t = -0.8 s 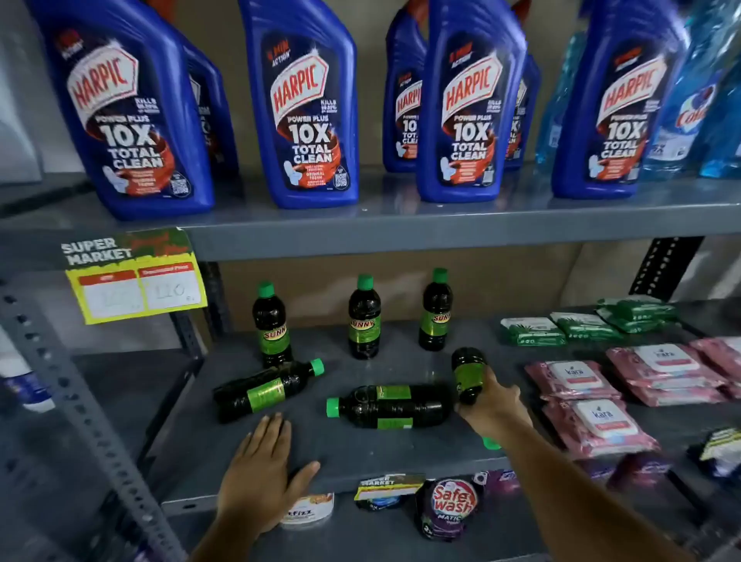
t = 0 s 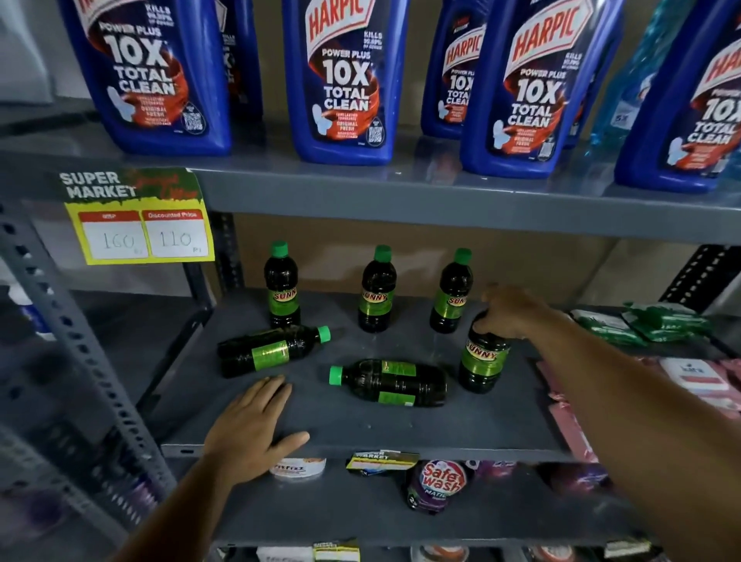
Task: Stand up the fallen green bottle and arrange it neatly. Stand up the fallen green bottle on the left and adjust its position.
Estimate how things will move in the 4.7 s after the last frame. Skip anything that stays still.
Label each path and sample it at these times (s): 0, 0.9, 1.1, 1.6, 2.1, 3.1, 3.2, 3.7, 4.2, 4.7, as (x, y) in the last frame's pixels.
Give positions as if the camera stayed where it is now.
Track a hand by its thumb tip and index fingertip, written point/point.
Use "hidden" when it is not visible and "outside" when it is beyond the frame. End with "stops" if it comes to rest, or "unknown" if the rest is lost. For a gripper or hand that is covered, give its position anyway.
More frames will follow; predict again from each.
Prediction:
dark Sunny bottle with green cap and label: (393, 382) (393, 382) (393, 382) (386, 384) (361, 346) (374, 338) stops
dark Sunny bottle with green cap and label: (270, 351) (270, 351) (270, 351) (270, 351) (270, 351) (270, 351) (270, 351) (270, 351) (277, 351) (264, 335)
left hand: (305, 428)/(285, 385) (305, 431)/(286, 384) (306, 429)/(286, 384) (306, 429)/(287, 385) (306, 430)/(287, 382) (305, 432)/(283, 375) (305, 431)/(283, 376) (263, 428)/(245, 382) (251, 433)/(224, 405) (259, 443)/(224, 377)
right hand: (479, 328)/(489, 308) (467, 342)/(494, 317) (472, 342)/(489, 322) (394, 417)/(389, 355) (344, 367)/(367, 336) (350, 374)/(385, 338) (357, 376)/(388, 337) (287, 367)/(309, 350) (287, 324)/(303, 334) (249, 335)/(279, 295)

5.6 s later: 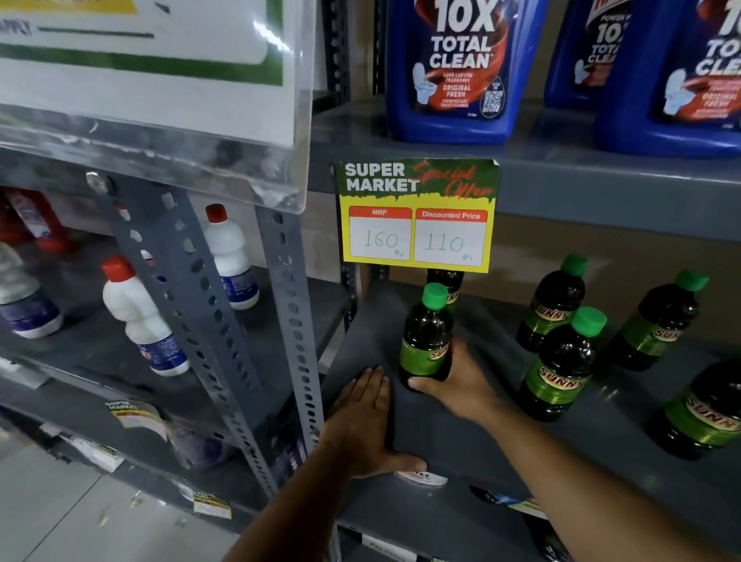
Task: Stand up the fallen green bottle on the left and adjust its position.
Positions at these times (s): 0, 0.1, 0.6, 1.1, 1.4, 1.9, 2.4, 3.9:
dark Sunny bottle with green cap and label: (709, 410) (709, 410) (709, 410) (709, 410) (709, 410) (709, 410) (709, 410) (702, 437)
dark Sunny bottle with green cap and label: (559, 367) (559, 367) (559, 367) (559, 367) (559, 367) (557, 368) (561, 407) (548, 400)
dark Sunny bottle with green cap and label: (425, 338) (428, 344) (431, 345) (424, 389) stops
right hand: (406, 388)/(426, 338) (403, 384)/(428, 340) (417, 395)/(433, 357) (407, 438)/(435, 398) (500, 421)/(559, 398) (526, 402)/(553, 371) (530, 453)/(548, 409) (662, 499)/(673, 455)

